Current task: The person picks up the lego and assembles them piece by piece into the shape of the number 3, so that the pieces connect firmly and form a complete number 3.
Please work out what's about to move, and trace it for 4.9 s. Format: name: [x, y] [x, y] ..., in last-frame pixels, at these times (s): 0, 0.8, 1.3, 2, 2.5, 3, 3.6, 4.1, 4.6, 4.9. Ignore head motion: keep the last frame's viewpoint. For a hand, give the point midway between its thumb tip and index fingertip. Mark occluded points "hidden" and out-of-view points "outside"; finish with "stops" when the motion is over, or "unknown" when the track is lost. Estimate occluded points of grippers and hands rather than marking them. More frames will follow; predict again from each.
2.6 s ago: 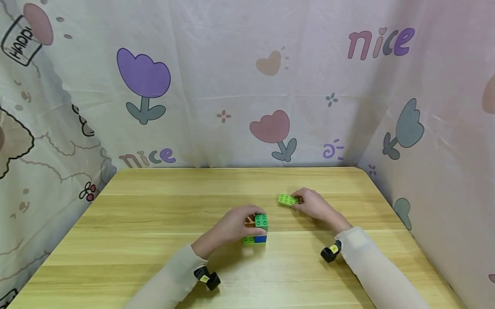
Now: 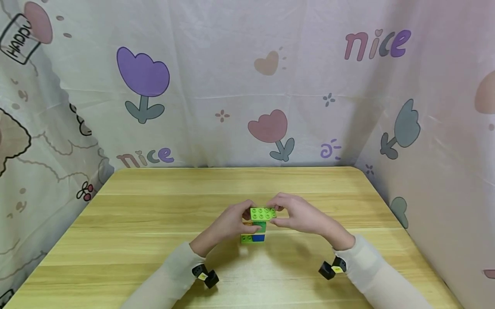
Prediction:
lime green flat lego plate: [263, 214] [255, 217] stops
left hand: [255, 224] [255, 223] [254, 224] [255, 224] [255, 224] [253, 221] [251, 221] [245, 222] [238, 229] [238, 232]
right hand: [263, 217] [255, 220] [253, 219] [254, 222] [256, 223] [256, 221] [255, 222] [255, 221] [258, 227] [258, 227]

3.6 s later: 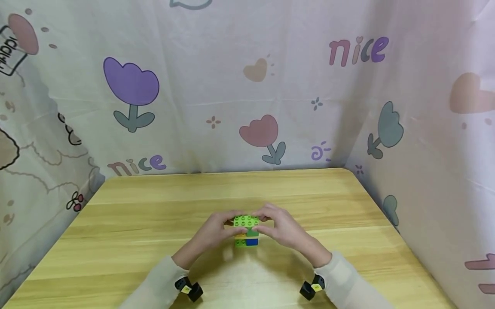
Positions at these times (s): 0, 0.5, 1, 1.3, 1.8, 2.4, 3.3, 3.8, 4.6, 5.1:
lime green flat lego plate: [246, 221] [246, 221] [247, 220] [247, 220] [246, 219] [246, 215] [245, 212] [246, 209] [250, 206] [251, 208]
multicolored lego stack: [248, 236] [248, 236] [248, 236] [248, 236] [247, 235] [248, 234] [248, 234] [250, 232] [253, 227] [253, 228]
left hand: [243, 224] [237, 226] [231, 233] [230, 237] [232, 236] [232, 235] [233, 233] [236, 231] [239, 226] [240, 228]
right hand: [246, 226] [247, 224] [250, 230] [250, 231] [250, 229] [250, 226] [250, 220] [251, 214] [253, 211] [253, 215]

